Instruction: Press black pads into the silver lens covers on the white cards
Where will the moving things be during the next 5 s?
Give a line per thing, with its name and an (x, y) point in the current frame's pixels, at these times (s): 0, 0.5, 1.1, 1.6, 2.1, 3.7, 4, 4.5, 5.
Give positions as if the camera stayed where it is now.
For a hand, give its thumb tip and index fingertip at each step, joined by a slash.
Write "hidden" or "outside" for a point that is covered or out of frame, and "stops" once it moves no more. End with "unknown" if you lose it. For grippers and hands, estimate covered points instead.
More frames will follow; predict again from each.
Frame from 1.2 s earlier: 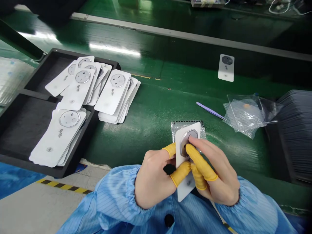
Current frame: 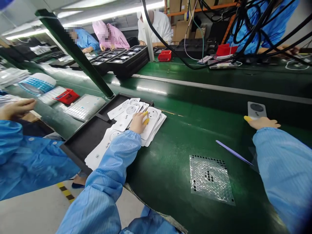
white card with silver lens cover: (150, 122) (151, 120) (167, 148) (203, 184) (201, 180) (206, 184) (202, 177) (204, 184) (207, 193)
clear sheet with a few black pads: (211, 179) (211, 179) (214, 180) (208, 174) (202, 167) (190, 160) stops
left hand: (148, 120)/(148, 115) (155, 124)/(151, 113) (172, 148)/(170, 143) (210, 180)/(206, 177) (202, 183)/(208, 180) (206, 200)/(202, 169) (211, 201)/(202, 166) unknown
right hand: (238, 109)/(257, 114) (256, 107)/(256, 107) (223, 173)/(223, 169) (220, 178)/(222, 168) (208, 184)/(205, 176) (212, 200)/(207, 185) (213, 205)/(208, 185) unknown

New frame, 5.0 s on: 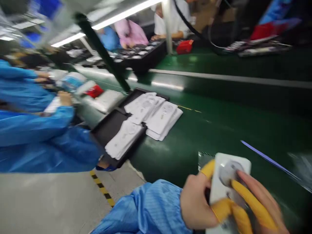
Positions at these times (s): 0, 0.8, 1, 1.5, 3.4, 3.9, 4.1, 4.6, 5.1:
white card with silver lens cover: (228, 195) (223, 190) (218, 193) (177, 160) (218, 198) (217, 203) (220, 205) (222, 201) (226, 212)
clear sheet with a few black pads: (206, 161) (206, 161) (206, 161) (221, 180) (205, 162) stops
left hand: (247, 214)/(230, 174) (232, 197)/(220, 162) (230, 186)/(225, 168) (184, 152)/(177, 137) (220, 201)/(221, 182) (222, 207)/(223, 192) (225, 207)/(225, 190) (221, 203)/(219, 206) (234, 210)/(231, 178)
right hand: (235, 205)/(240, 183) (237, 202)/(243, 179) (231, 197)/(246, 178) (243, 186)/(241, 178) (232, 201)/(224, 179) (228, 207)/(223, 180) (230, 207)/(228, 181) (229, 209)/(224, 183) (236, 211)/(227, 182)

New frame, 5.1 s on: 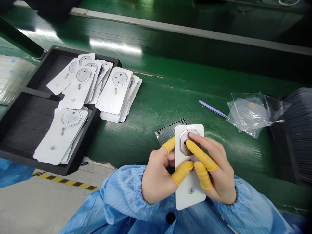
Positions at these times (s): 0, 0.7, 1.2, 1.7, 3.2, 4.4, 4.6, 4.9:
white card with silver lens cover: (190, 166) (180, 150) (132, 109) hidden (112, 89) stops
clear sheet full of black pads: hidden hidden hidden hidden hidden (221, 158) (253, 194) (278, 203)
clear plastic cover film: hidden hidden hidden hidden hidden (221, 158) (253, 194) (278, 203)
left hand: (196, 166)/(192, 140) (185, 148)/(182, 130) (123, 86)/(124, 86) unknown
right hand: (197, 164)/(190, 146) (192, 148)/(201, 127) (172, 130)/(165, 106) (165, 102)/(142, 83) unknown

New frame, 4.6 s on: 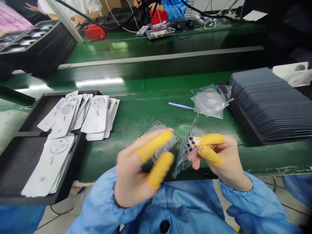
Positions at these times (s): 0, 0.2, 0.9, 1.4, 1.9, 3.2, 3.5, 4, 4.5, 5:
clear sheet full of black pads: (187, 148) (194, 146) (186, 146) (172, 174) (162, 139) (157, 130) (161, 136) (175, 154) (183, 159) (180, 172)
clear plastic cover film: (187, 148) (194, 146) (186, 146) (172, 174) (161, 139) (157, 131) (161, 136) (175, 154) (183, 159) (180, 172)
left hand: (163, 154)/(170, 135) (197, 173)/(205, 148) (189, 164)/(202, 153) (180, 154)/(191, 145) (162, 113)/(163, 114) (142, 113)/(138, 111) (144, 115)/(141, 115) (166, 125)/(161, 117) (195, 163)/(207, 142) (191, 151)/(204, 144)
right hand: (198, 149)/(197, 147) (201, 159)/(198, 154) (196, 157)/(191, 154) (194, 151)/(190, 150) unknown

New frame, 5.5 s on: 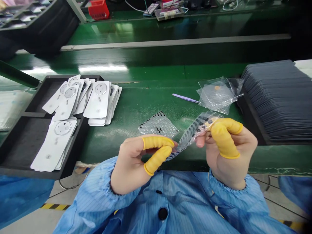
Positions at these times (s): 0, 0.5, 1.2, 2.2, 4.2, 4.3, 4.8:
clear sheet full of black pads: (193, 135) (184, 151) (193, 133) (255, 134) (226, 124) (215, 127) (157, 114)
clear plastic cover film: (193, 135) (182, 147) (170, 136) (218, 93) stops
left hand: (170, 151)/(177, 147) (189, 165)/(188, 173) (166, 127)/(167, 127) (253, 121)/(235, 102) (220, 94)/(216, 102) (214, 108)/(210, 109) (158, 115)/(159, 113)
right hand: (213, 126)/(211, 132) (197, 122)/(193, 123) (211, 133)/(208, 130) (256, 143)/(265, 138) (248, 113)/(235, 115) (238, 109)/(228, 112) (165, 122)/(158, 117)

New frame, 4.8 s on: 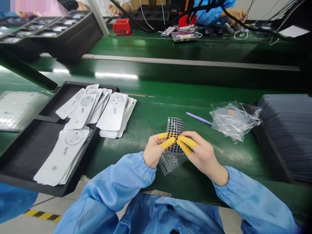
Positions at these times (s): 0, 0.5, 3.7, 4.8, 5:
white card with silver lens cover: (62, 155) (62, 155) (136, 138) (181, 158) (177, 155)
clear sheet full of black pads: (175, 136) (174, 137) (195, 142) stops
left hand: (179, 140)/(177, 135) (178, 141)/(173, 133) (136, 135)/(127, 121) (191, 171)/(187, 153) (181, 156)/(162, 131)
right hand: (183, 145)/(176, 140) (184, 149)/(179, 138) (201, 153)/(199, 145) (196, 169)/(186, 158) (207, 150)/(207, 138)

